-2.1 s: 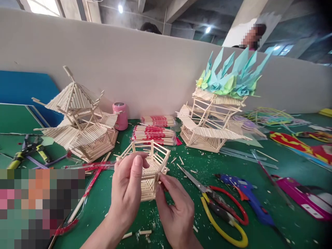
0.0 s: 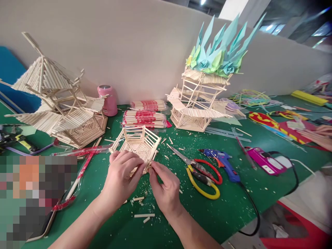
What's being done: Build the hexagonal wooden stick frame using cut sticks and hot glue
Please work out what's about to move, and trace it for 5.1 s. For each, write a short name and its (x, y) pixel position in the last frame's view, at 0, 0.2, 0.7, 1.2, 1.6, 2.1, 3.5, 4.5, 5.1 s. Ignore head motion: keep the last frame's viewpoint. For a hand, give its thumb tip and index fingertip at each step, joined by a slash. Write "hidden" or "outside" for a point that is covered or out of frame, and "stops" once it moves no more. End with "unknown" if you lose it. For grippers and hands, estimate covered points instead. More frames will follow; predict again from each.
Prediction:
left hand: (145, 164)/(144, 167) (145, 164)/(144, 167) (145, 164)/(144, 167) (146, 163)/(145, 167) (137, 169)/(140, 157) (136, 166)/(138, 164) (138, 168)/(141, 164) (127, 162)/(123, 150) (125, 134)/(126, 133)
right hand: (153, 170)/(147, 161) (153, 170)/(146, 161) (153, 171)/(146, 160) (153, 171)/(146, 161) (153, 173)/(146, 163) (151, 173)/(145, 164) (149, 174)/(143, 163) (153, 167)/(148, 157) (153, 146)/(147, 138)

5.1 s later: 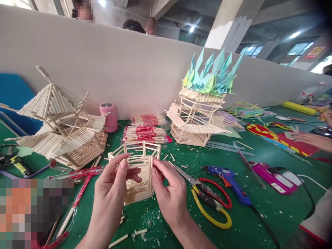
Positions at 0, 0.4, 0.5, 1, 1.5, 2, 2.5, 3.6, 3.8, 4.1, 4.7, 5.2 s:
left hand: (127, 159)/(128, 155) (125, 158)/(125, 154) (124, 158)/(125, 154) (121, 160)/(124, 154) (129, 173)/(115, 151) (139, 166)/(140, 168) (143, 168)/(142, 163) (145, 167)/(143, 174) (146, 167)/(144, 174) (145, 168)/(143, 176) (146, 170)/(145, 175) (146, 170)/(147, 174)

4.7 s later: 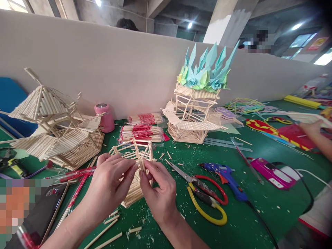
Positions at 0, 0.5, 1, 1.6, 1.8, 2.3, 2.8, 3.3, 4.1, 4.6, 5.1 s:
left hand: (137, 168)/(137, 173) (136, 169)/(138, 173) (127, 164)/(132, 172) (123, 163)/(130, 173) (124, 163)/(131, 172) (125, 163)/(130, 174) (124, 164)/(130, 174) (124, 164)/(131, 175) (125, 164)/(132, 173) (125, 164)/(130, 176) (125, 165)/(131, 176)

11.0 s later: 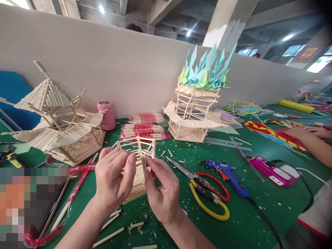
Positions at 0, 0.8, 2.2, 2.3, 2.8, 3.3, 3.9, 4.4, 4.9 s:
left hand: (133, 156)/(137, 167) (133, 157)/(137, 169) (132, 157)/(135, 169) (132, 157)/(135, 168) (132, 156)/(136, 167) (110, 164)/(123, 140) (117, 169)/(126, 142) (129, 161)/(138, 164) (132, 159)/(139, 167)

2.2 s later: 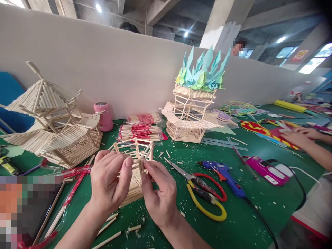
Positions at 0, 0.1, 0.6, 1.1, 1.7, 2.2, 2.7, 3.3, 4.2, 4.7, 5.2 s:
left hand: (128, 160)/(132, 172) (129, 160)/(132, 171) (129, 159)/(133, 170) (104, 169)/(119, 143) (112, 174)/(122, 145) (125, 165)/(134, 167) (128, 163)/(136, 171) (135, 162)/(134, 166) (132, 162)/(132, 166) (133, 163)/(133, 166) (130, 162)/(133, 163)

